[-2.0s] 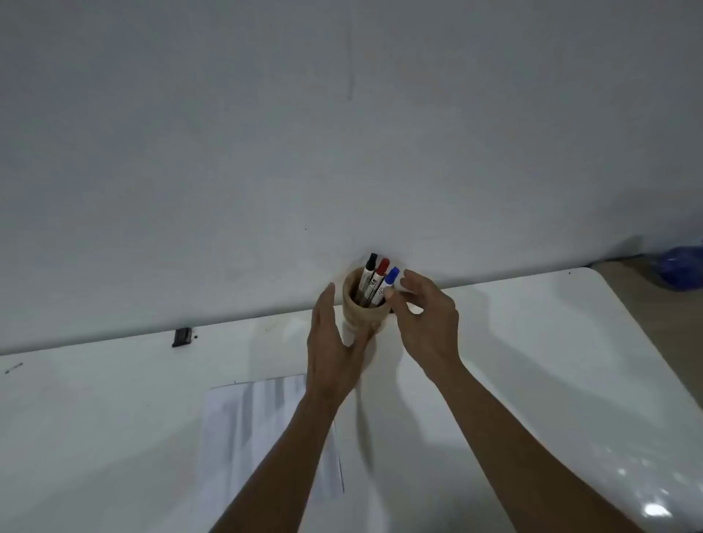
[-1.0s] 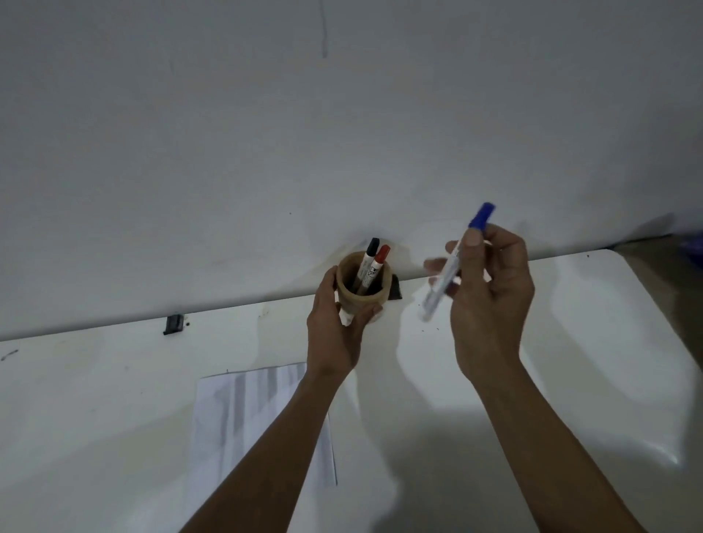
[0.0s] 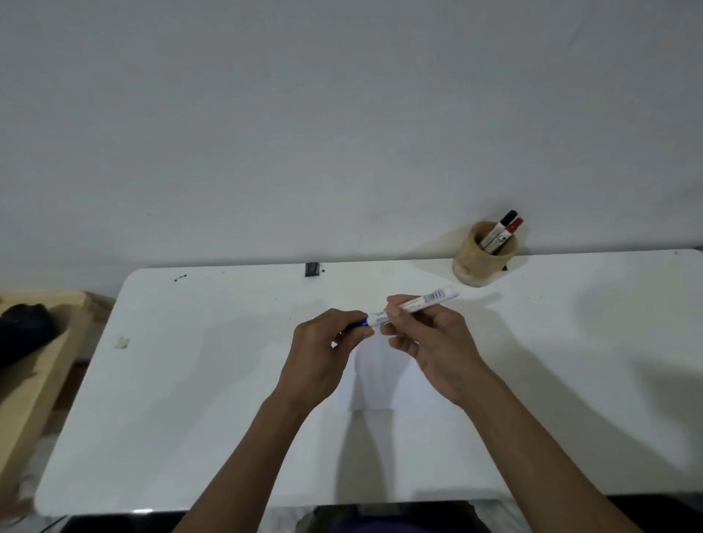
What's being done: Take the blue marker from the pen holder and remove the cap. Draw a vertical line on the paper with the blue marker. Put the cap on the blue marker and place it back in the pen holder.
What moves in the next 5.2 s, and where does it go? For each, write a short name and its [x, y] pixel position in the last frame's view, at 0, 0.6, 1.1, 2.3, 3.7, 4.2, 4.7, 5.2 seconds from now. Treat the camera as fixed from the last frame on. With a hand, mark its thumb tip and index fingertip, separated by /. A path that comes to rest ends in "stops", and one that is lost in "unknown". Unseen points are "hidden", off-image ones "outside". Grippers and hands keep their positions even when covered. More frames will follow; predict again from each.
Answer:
blue marker: [409, 307] [414, 312] [408, 319] [371, 313] [389, 316] [390, 309] [385, 311] [400, 311]
blue marker cap: [356, 325] [297, 314] [304, 304] [303, 305] [303, 305] [320, 306] [323, 306] [347, 317]
left hand: [367, 327]/[368, 319] [296, 314]/[292, 316] [309, 308]/[303, 307] [338, 365]/[333, 334] [310, 306]/[299, 293] [310, 305]/[314, 305] [311, 308]/[319, 302] [344, 320]/[345, 329]
right hand: [391, 310]/[388, 304] [397, 311]/[393, 314] [388, 320]/[388, 324] [346, 312]/[355, 315] [361, 320]/[367, 313] [363, 302]/[366, 302] [351, 301]/[355, 305] [368, 306]/[364, 314]

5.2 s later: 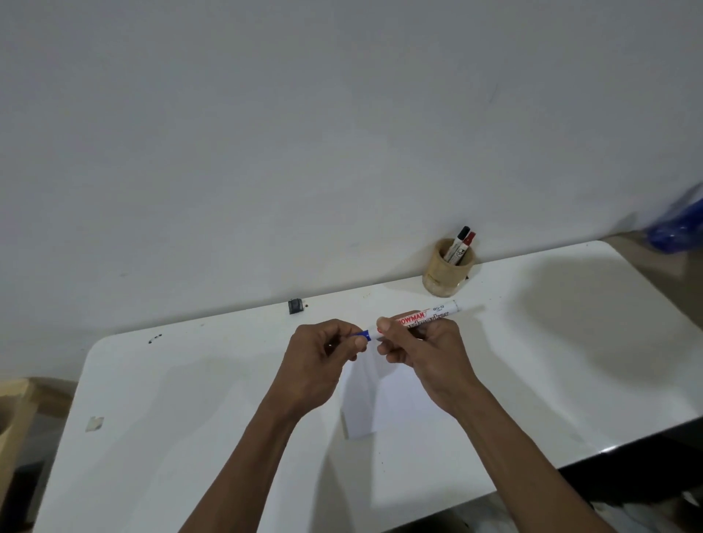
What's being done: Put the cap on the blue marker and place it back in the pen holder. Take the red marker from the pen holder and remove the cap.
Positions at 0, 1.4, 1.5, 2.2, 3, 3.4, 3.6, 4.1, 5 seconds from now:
blue marker: [413, 319] [469, 254] stops
blue marker cap: [362, 335] [476, 242] stops
red marker: [461, 249] [461, 249] [461, 249] [461, 249] [536, 235] [427, 308] [404, 334] [378, 326] [414, 325]
red marker cap: [469, 237] [469, 237] [469, 237] [470, 232] [533, 206] [411, 300] [373, 328] [330, 345] [299, 337]
left hand: [360, 339]/[362, 347] [478, 270]/[453, 244] [479, 270]/[455, 243] [476, 274]/[452, 246] [467, 279]/[428, 250] [411, 303]/[411, 291] [368, 329]/[371, 331] [336, 350]/[335, 341] [298, 339]/[296, 341]
right hand: [381, 321]/[378, 330] [472, 250]/[478, 234] [473, 250]/[479, 235] [470, 234]/[472, 238] [537, 205]/[537, 213] [428, 308]/[430, 301] [398, 343]/[400, 330] [384, 324]/[384, 314] [398, 325]/[395, 329]

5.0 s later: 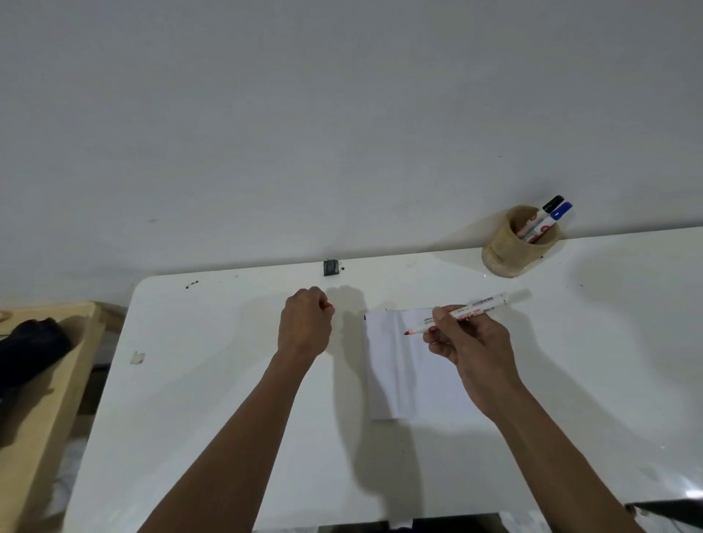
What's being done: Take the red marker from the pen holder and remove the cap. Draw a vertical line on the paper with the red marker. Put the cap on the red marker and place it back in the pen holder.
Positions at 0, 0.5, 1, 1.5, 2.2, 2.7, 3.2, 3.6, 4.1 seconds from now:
red marker: [458, 314] [458, 313] [418, 312] [409, 312] [407, 312] [407, 313] [422, 305] [432, 324] [444, 316]
red marker cap: [326, 304] [329, 303] [329, 303] [329, 303] [329, 303] [329, 303] [329, 303] [329, 303] [347, 308]
left hand: [325, 306]/[323, 308] [331, 303]/[310, 295] [369, 364]/[362, 334] [371, 365]/[362, 333] [372, 365]/[363, 333] [372, 365]/[363, 333] [375, 365]/[365, 334] [330, 308]/[315, 288] [348, 312]/[349, 311]
right hand: [438, 312]/[433, 316] [427, 320]/[436, 317] [387, 318]/[394, 313] [379, 312]/[390, 316] [378, 314]/[389, 317] [378, 317]/[389, 319] [391, 308]/[399, 303] [399, 327]/[405, 323] [408, 318]/[414, 309]

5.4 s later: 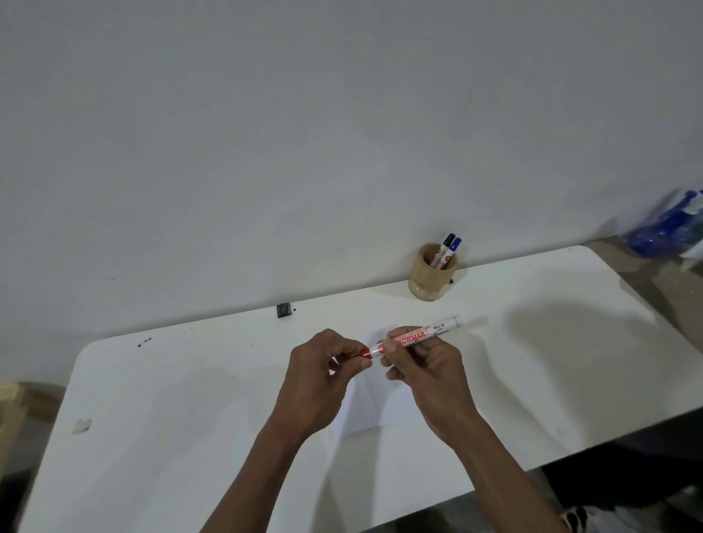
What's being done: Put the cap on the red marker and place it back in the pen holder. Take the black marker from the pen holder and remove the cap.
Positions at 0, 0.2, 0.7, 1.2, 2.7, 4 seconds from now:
red marker: [413, 336] [424, 333] [446, 299] [488, 231] [452, 257] [452, 257]
red marker cap: [361, 355] [376, 344] [423, 282] [507, 209] [461, 246] [461, 246]
black marker: [442, 252] [442, 252] [442, 252] [442, 252] [443, 246] [425, 371]
black marker cap: [449, 240] [449, 240] [449, 240] [449, 240] [447, 236] [401, 338]
left hand: [363, 358]/[367, 354] [377, 350]/[379, 347] [426, 288]/[430, 284] [448, 273]/[418, 247] [449, 277]/[427, 255] [395, 332]/[395, 326]
right hand: [388, 342]/[386, 341] [401, 337]/[399, 335] [452, 311]/[455, 297] [485, 236]/[512, 198] [443, 237]/[450, 236] [386, 350]/[402, 363]

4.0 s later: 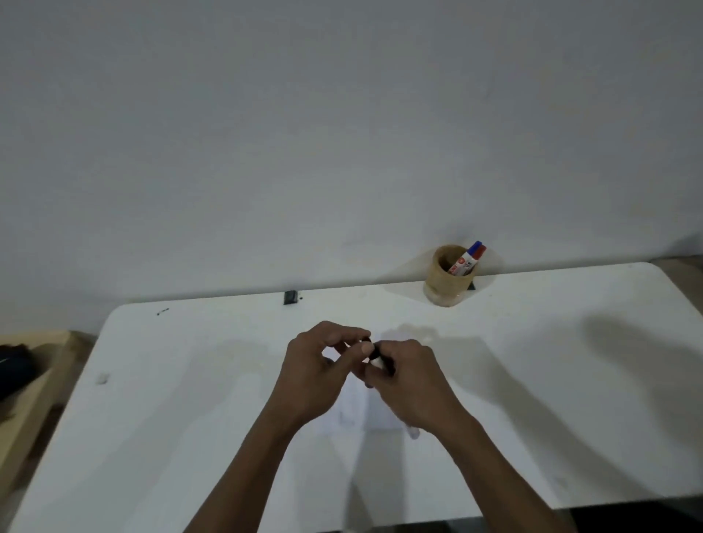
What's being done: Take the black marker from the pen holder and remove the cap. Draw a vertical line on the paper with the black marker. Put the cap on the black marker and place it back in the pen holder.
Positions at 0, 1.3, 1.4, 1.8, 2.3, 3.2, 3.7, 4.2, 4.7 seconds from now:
black marker: [395, 391] [343, 353] [360, 339] [389, 318] [381, 330] [351, 339] [351, 338] [351, 339] [368, 323]
black marker cap: [375, 352] [292, 376] [290, 365] [283, 328] stops
left hand: [366, 345]/[368, 339] [288, 376]/[292, 391] [289, 364]/[292, 386] [282, 329]/[281, 331] [287, 330]/[272, 320] [315, 382]/[309, 359] [316, 381]/[310, 358] [317, 381]/[310, 358] [301, 364]/[289, 346]
right hand: [358, 361]/[375, 378] [315, 359]/[311, 364] [335, 340]/[332, 342] [362, 323]/[367, 318] [352, 334]/[358, 329] [325, 338]/[338, 344] [325, 338]/[338, 343] [323, 340]/[337, 345] [339, 327]/[344, 320]

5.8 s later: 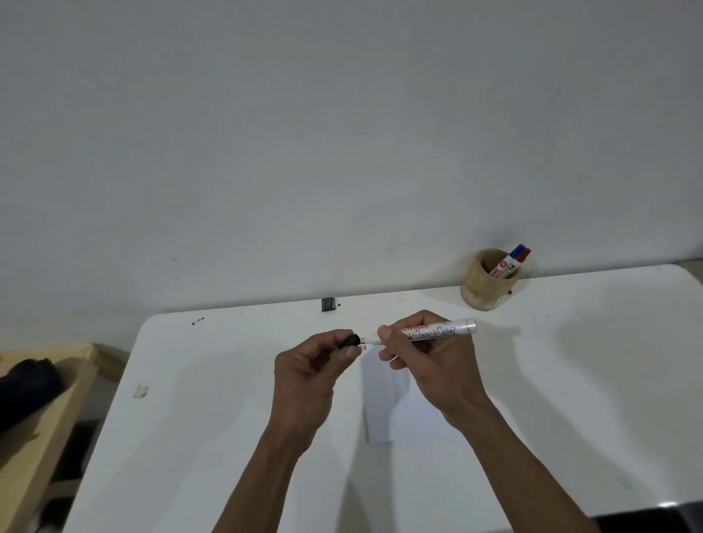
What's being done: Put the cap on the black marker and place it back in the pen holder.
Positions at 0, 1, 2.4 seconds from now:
black marker: [421, 332] [423, 362] [536, 252]
black marker cap: [350, 342] [360, 378] [549, 237]
left hand: [355, 355]/[352, 339] [364, 386]/[369, 378] [522, 289]/[499, 254]
right hand: [383, 328]/[390, 336] [411, 361]/[420, 355] [535, 252]/[554, 226]

